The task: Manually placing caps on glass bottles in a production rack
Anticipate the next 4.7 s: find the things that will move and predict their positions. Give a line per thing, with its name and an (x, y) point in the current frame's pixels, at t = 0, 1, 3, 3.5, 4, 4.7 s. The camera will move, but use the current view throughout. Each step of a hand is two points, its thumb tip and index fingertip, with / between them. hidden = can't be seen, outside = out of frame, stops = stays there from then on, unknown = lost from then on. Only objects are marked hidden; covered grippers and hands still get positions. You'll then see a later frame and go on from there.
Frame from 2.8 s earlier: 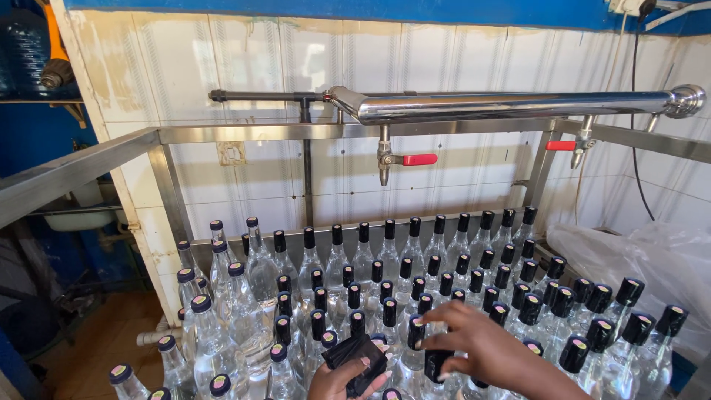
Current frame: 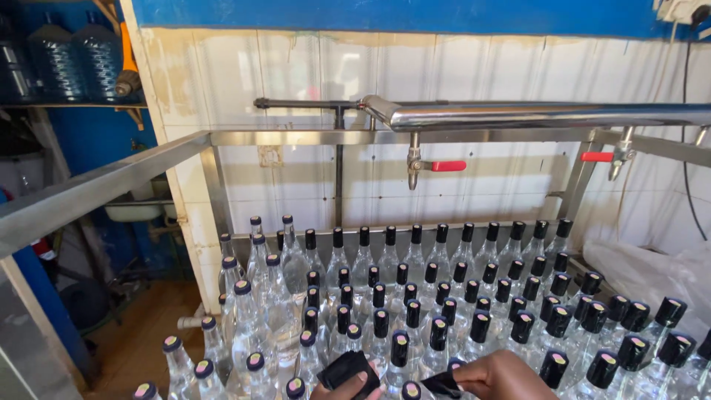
stack of black cap sleeves: (348, 373) (329, 389) hidden hidden (284, 359) (282, 359)
black cap sleeve: (441, 384) (408, 390) (391, 325) (373, 320) (372, 325) (371, 339)
left hand: (366, 375)/(369, 368) (332, 389)/(337, 376) unknown
right hand: (453, 387)/(435, 378) outside/(387, 383) (406, 326)/(398, 316) (377, 295)/(371, 293) (372, 341)/(358, 307) (369, 357)/(362, 309)

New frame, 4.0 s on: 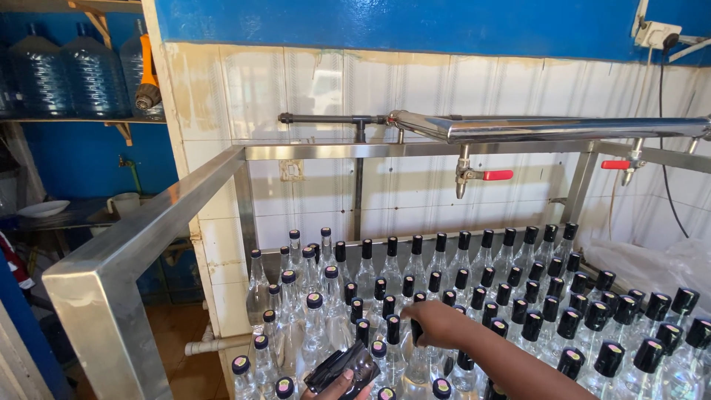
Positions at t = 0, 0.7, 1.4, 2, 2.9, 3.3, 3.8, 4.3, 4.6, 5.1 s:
stack of black cap sleeves: (342, 370) (342, 371) (342, 371) (329, 367) (310, 375) (306, 378) (310, 378) (314, 379) (311, 382) (293, 381)
black cap sleeve: (418, 331) (418, 345) hidden hidden (419, 354) stops
black cap sleeve: hidden hidden (371, 363) (368, 362) (378, 341) (377, 339) (375, 358) (336, 357) (336, 358) (342, 371)
left hand: (347, 367)/(346, 367) (346, 367)/(343, 366) (353, 367)/(351, 364) (340, 364)/(340, 370) (314, 366)/(316, 366) (311, 371)/(313, 369) (318, 369)/(322, 379) (330, 373)/(328, 370) (323, 377)/(325, 377) (303, 378)/(304, 382)
right hand: (420, 347)/(400, 314) (420, 362)/(403, 316) (370, 350)/(378, 362) (396, 357)/(376, 356) (371, 327)/(370, 324) (381, 353)/(352, 327) (372, 373)/(373, 363) (335, 362)/(345, 360) (341, 361)/(349, 347) (369, 357)/(349, 357)

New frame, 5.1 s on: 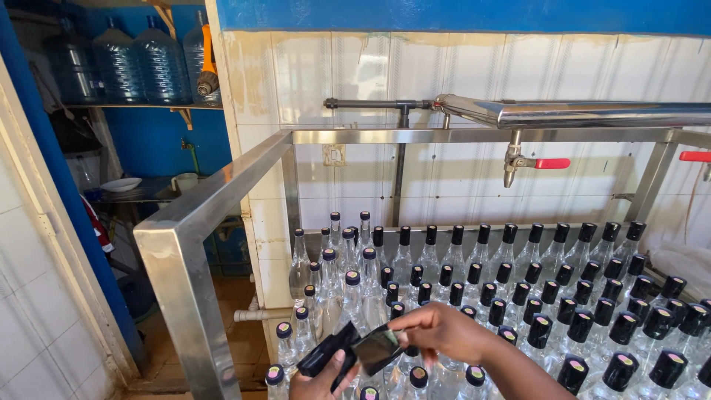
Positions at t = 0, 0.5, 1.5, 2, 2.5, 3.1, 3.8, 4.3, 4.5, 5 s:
stack of black cap sleeves: (330, 352) (320, 352) (317, 354) (318, 355) (318, 357) (316, 361) (314, 365) (306, 371) (301, 376) (360, 383)
black cap sleeve: (377, 348) (379, 339) (371, 339) (372, 338) (371, 345) (373, 340) (368, 341) (362, 337) (368, 318) (382, 331)
left hand: (339, 351)/(340, 354) (324, 347)/(325, 347) (322, 348)/(325, 349) (322, 349)/(324, 351) (321, 352)/(322, 351) (319, 356)/(319, 354) (321, 360)/(320, 358) (314, 367)/(310, 362) (309, 372)/(304, 365) (370, 377)/(360, 351)
right hand: (404, 338)/(384, 336) (390, 335)/(378, 329) (365, 349)/(356, 325) (373, 360)/(358, 318) (367, 364)/(362, 342) (376, 354)/(356, 333) (370, 351)/(350, 335) (364, 357)/(353, 331) (366, 324)/(360, 325) (390, 332)/(370, 305)

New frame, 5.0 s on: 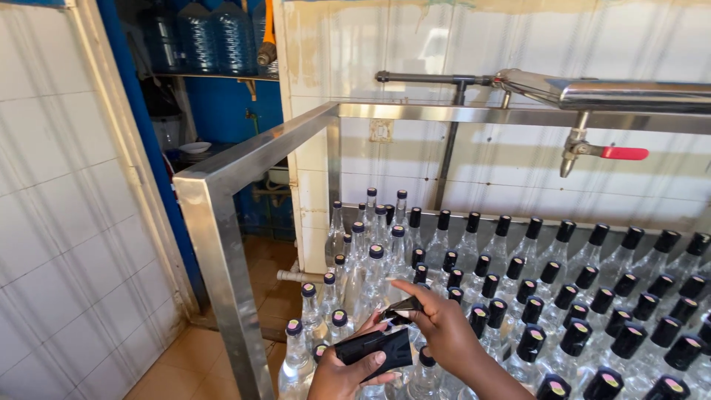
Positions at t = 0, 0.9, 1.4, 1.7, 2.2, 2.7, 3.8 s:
stack of black cap sleeves: (373, 351) (396, 360) (397, 360) (400, 362) (330, 334) (319, 333) (320, 332)
black cap sleeve: (402, 308) (415, 335) (412, 331) (419, 337) (414, 324) (391, 318) (390, 334)
left hand: (382, 347)/(379, 323) (406, 364)/(408, 345) (407, 364)/(408, 343) (408, 366)/(411, 346) (335, 330)/(333, 328) (322, 327)/(315, 323) (321, 328)/(318, 325)
right hand: (410, 310)/(393, 281) (436, 345)/(431, 284) (440, 344)/(449, 319) (447, 349)/(429, 337) (434, 317)/(421, 314) (401, 314)/(392, 308) (389, 345)/(382, 326)

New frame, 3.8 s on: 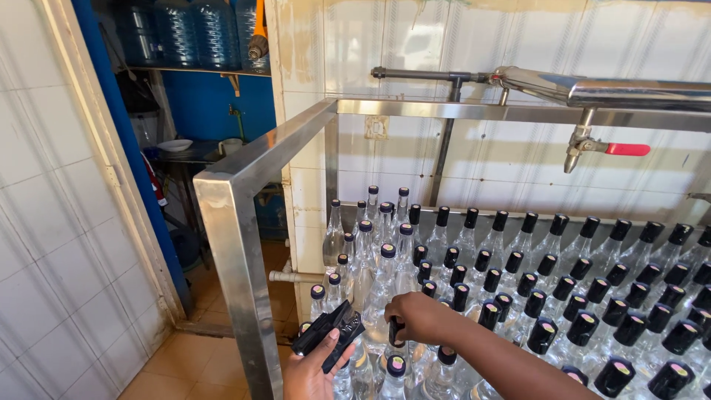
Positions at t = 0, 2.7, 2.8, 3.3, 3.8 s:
stack of black cap sleeves: (330, 333) (436, 396) (416, 380) (425, 381) (426, 381)
left hand: (332, 329)/(327, 326) outside/(459, 386) (429, 380)/(427, 367) (442, 389)/(444, 367) (433, 389)/(448, 368)
right hand: (397, 342)/(388, 323) outside outside (452, 372)/(449, 365) (464, 362)/(460, 354)

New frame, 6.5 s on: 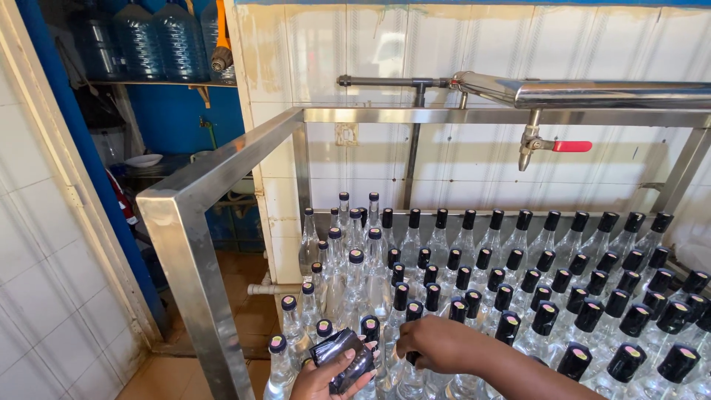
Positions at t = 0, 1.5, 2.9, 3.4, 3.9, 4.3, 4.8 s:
stack of black cap sleeves: (342, 358) (336, 360) (364, 369) (356, 365) (348, 361) (312, 354) (314, 357)
black cap sleeve: (412, 356) (419, 361) hidden hidden hidden (411, 372) hidden
black cap sleeve: hidden hidden (394, 358) (398, 364) (379, 357) (389, 359) (379, 367)
left hand: (347, 346)/(354, 344) (339, 346)/(350, 352) (391, 373)/(393, 364) unknown
right hand: (417, 370)/(402, 359) (424, 367)/(418, 365) (404, 366)/(399, 353) (404, 355)/(397, 349) (391, 354)/(398, 353) (414, 367)/(372, 364) (383, 363)/(378, 362)

